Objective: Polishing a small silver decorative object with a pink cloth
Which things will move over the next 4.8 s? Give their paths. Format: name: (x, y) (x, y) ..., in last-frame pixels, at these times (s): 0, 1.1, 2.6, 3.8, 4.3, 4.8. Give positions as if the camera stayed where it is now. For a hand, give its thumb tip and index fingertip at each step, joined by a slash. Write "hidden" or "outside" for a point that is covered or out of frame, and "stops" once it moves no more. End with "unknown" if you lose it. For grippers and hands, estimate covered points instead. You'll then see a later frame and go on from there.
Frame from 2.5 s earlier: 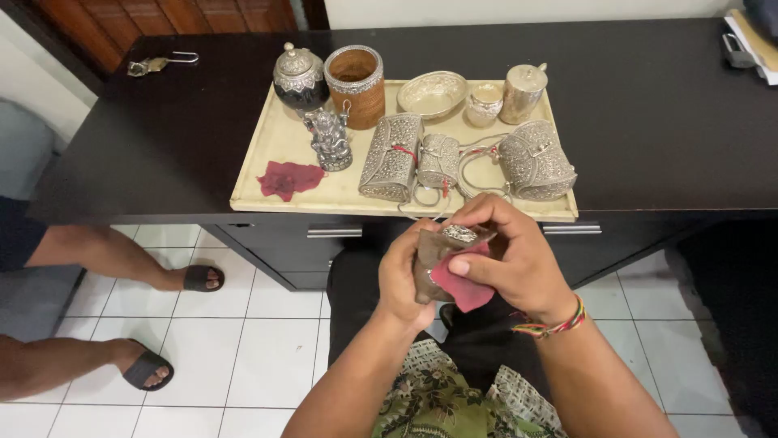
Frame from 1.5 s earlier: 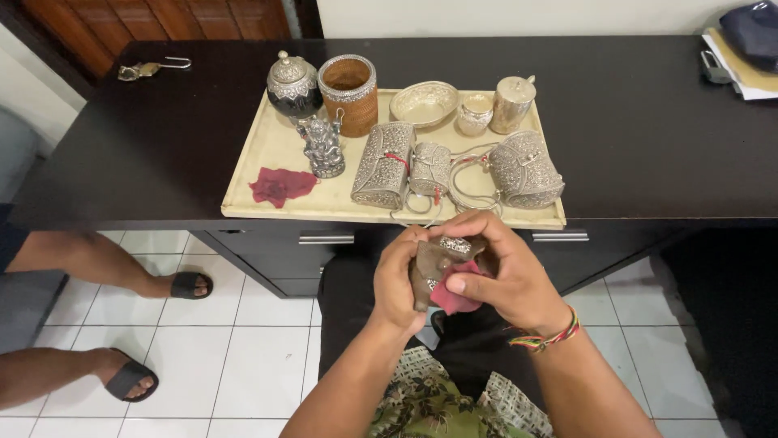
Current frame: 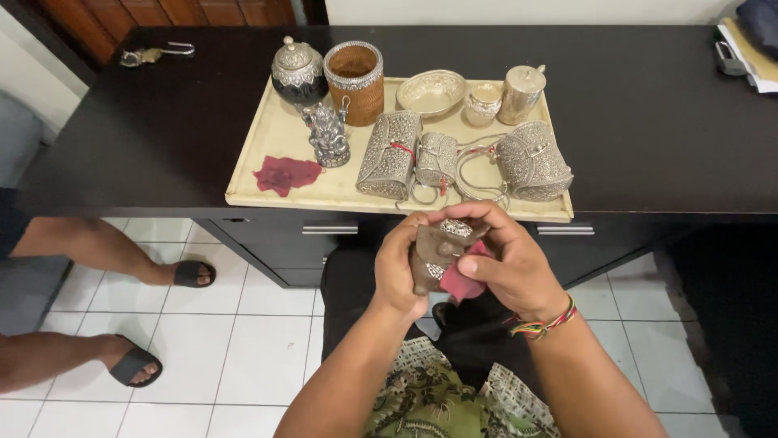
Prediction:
brown figurine with silver ornaments: (441, 253) (449, 252) (449, 257) (429, 219) (430, 227) (433, 229)
pink polishing cloth: (466, 275) (456, 276) (476, 279) (445, 239) (455, 242) (455, 247)
left hand: (427, 228)/(430, 238) (431, 234)/(443, 249) (440, 221)/(447, 231) (431, 185)/(436, 196) (427, 199)/(435, 207) (431, 210)/(434, 219)
right hand: (447, 271)/(442, 212) (446, 269)/(463, 198) (457, 279)/(461, 210) (445, 232)/(452, 227) (439, 263)/(449, 237) (440, 266)/(449, 244)

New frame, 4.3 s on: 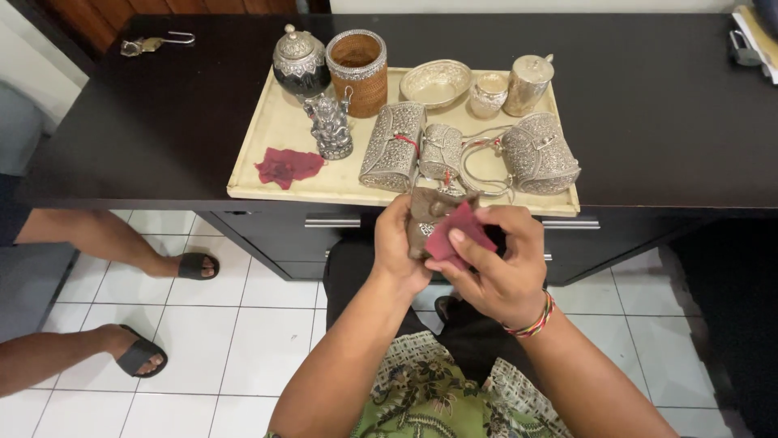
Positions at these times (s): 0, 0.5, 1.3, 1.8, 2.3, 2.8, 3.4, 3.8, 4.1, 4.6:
brown figurine with silver ornaments: (433, 220) (436, 223) (442, 226) (438, 226) (437, 227) (428, 233) (430, 237) (429, 239) (432, 246) (436, 260)
pink polishing cloth: (458, 236) (459, 241) (442, 245) (436, 243) (437, 246) (443, 254) (446, 260) (445, 263) (460, 266) (477, 270)
left hand: (430, 192)/(438, 201) (434, 203)/(437, 212) (421, 204)/(431, 217) (416, 206)/(430, 227) (427, 208)/(438, 229) (416, 206)/(436, 225) (417, 214)/(431, 225) (420, 215)/(430, 227) (417, 215)/(422, 221) (418, 228)/(436, 231)
right hand: (442, 258)/(453, 231) (443, 261)/(452, 238) (438, 267)/(435, 247) (432, 262)/(433, 242) (433, 266)/(431, 245) (431, 267)/(433, 252) (434, 269)/(438, 257) (432, 277)/(438, 258) (444, 270)/(467, 257) (433, 303)/(482, 252)

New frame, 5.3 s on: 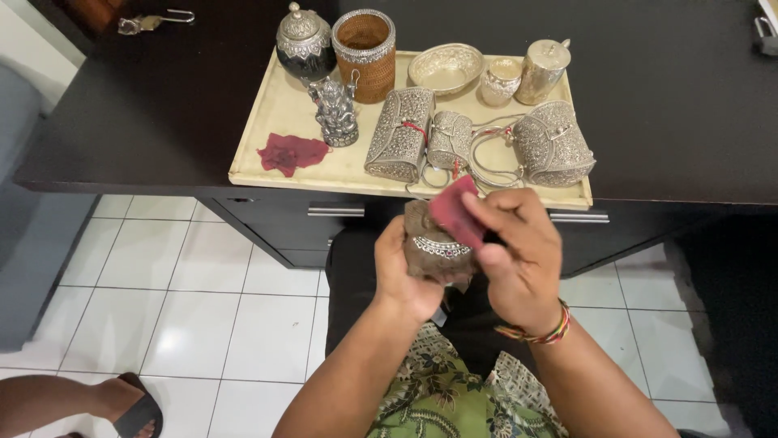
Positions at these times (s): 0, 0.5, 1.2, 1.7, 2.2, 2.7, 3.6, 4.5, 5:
brown figurine with silver ornaments: (439, 245) (447, 251) (451, 252) (454, 252) (459, 251) (455, 250) (444, 241) (461, 216) (463, 232)
pink polishing cloth: (457, 212) (477, 251) (484, 254) (488, 252) (491, 256) (484, 254) (475, 238) (488, 207) (481, 226)
left hand: (425, 212)/(442, 222) (430, 212)/(438, 228) (438, 222)/(440, 234) (436, 223)/(443, 230) (439, 223)/(452, 229) (434, 223)/(446, 226) (432, 207)/(437, 216) (500, 276)/(456, 150) (474, 268)/(461, 195)
right hand: (484, 246)/(472, 201) (474, 240)/(480, 220) (485, 238)/(491, 225) (486, 233)/(492, 221) (490, 236)/(499, 228) (485, 238)/(491, 227) (468, 225)/(470, 204) (494, 197)/(497, 179) (485, 214)/(485, 196)

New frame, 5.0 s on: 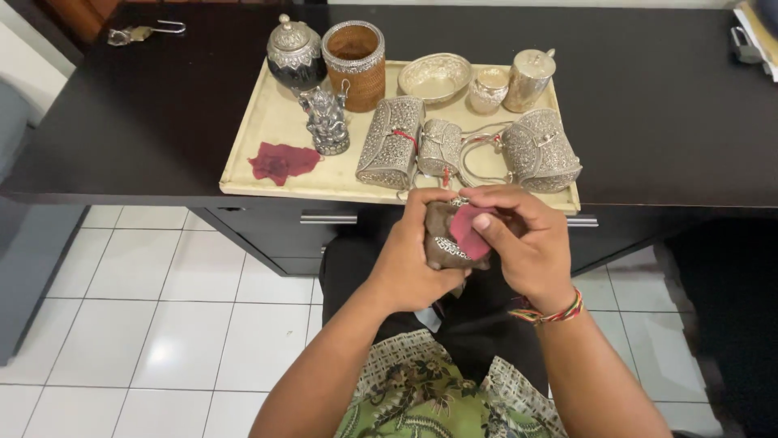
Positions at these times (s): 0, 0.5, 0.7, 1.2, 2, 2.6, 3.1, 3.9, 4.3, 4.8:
brown figurine with silver ornaments: (453, 236) (454, 244) (457, 249) (458, 254) (453, 256) (450, 255) (453, 257) (459, 261) (450, 260) (462, 269)
pink polishing cloth: (472, 230) (489, 234) (486, 237) (487, 240) (495, 241) (495, 234) (497, 238) (499, 240) (500, 244) (501, 253)
left hand: (465, 272)/(451, 200) (455, 279)/(457, 210) (457, 278)/(460, 206) (452, 284)/(457, 212) (462, 301)/(462, 218) (453, 293)/(453, 213) (466, 304)/(465, 219) (470, 308)/(470, 223) (467, 313)/(464, 224) (479, 319)/(484, 232)
right hand: (475, 218)/(475, 201) (484, 219)/(475, 208) (483, 229)/(485, 212) (487, 234)/(490, 212) (491, 233)/(489, 217) (496, 232)/(500, 218) (498, 236)/(502, 229) (498, 234)/(518, 238) (500, 241)/(502, 228) (496, 248)/(517, 247)

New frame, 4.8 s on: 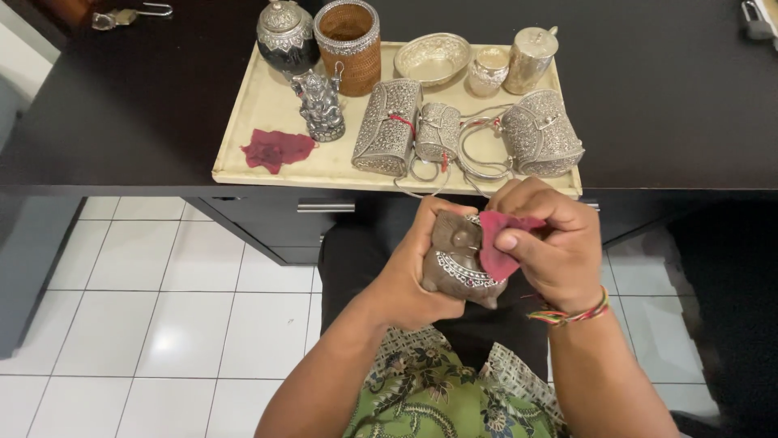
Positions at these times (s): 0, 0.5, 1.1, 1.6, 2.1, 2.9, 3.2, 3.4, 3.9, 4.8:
pink polishing cloth: (502, 241) (529, 212) (498, 231) (485, 239) (484, 238) (483, 228) (483, 235) stops
left hand: (479, 308)/(484, 219) (458, 291)/(464, 213) (464, 273)/(464, 203) (461, 269)/(472, 203) (461, 281)/(465, 214) (466, 278)/(462, 220) (462, 285)/(462, 215) stops
right hand: (496, 236)/(518, 235) (539, 208)/(544, 198) (486, 225)/(492, 210) (474, 237)/(497, 211) (467, 240)/(479, 210) (470, 222)/(494, 225) (469, 225)/(480, 230) (476, 227)/(478, 232) (466, 245)/(484, 228) (463, 235)/(484, 230)

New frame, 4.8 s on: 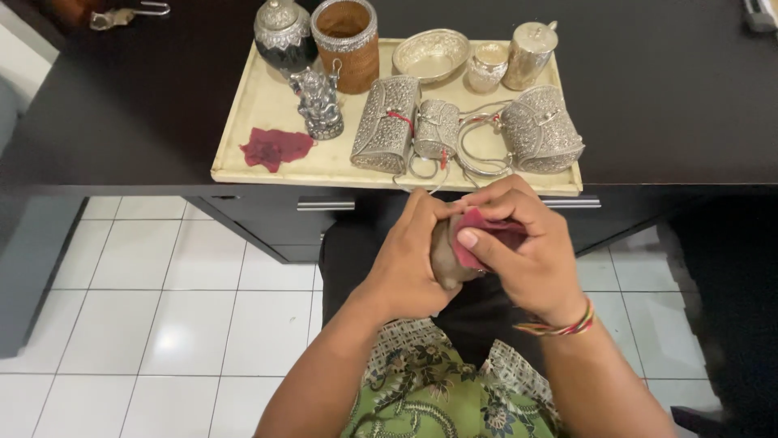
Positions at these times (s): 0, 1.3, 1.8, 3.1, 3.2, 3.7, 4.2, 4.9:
brown figurine with silver ornaments: (453, 251) (452, 248) (439, 250) (445, 226) (443, 222) (447, 229) stops
pink polishing cloth: (480, 236) (490, 257) (480, 252) (495, 219) (488, 228) (494, 211) stops
left hand: (455, 280)/(457, 216) (480, 254)/(439, 215) (471, 288)/(440, 211) (473, 245)/(424, 184) (478, 241)/(417, 179) (477, 242)/(416, 184) stops
right hand: (458, 232)/(479, 226) (473, 252)/(507, 218) (466, 241)/(477, 233) (484, 208)/(481, 226) (481, 215)/(478, 223) (485, 200)/(484, 215) stops

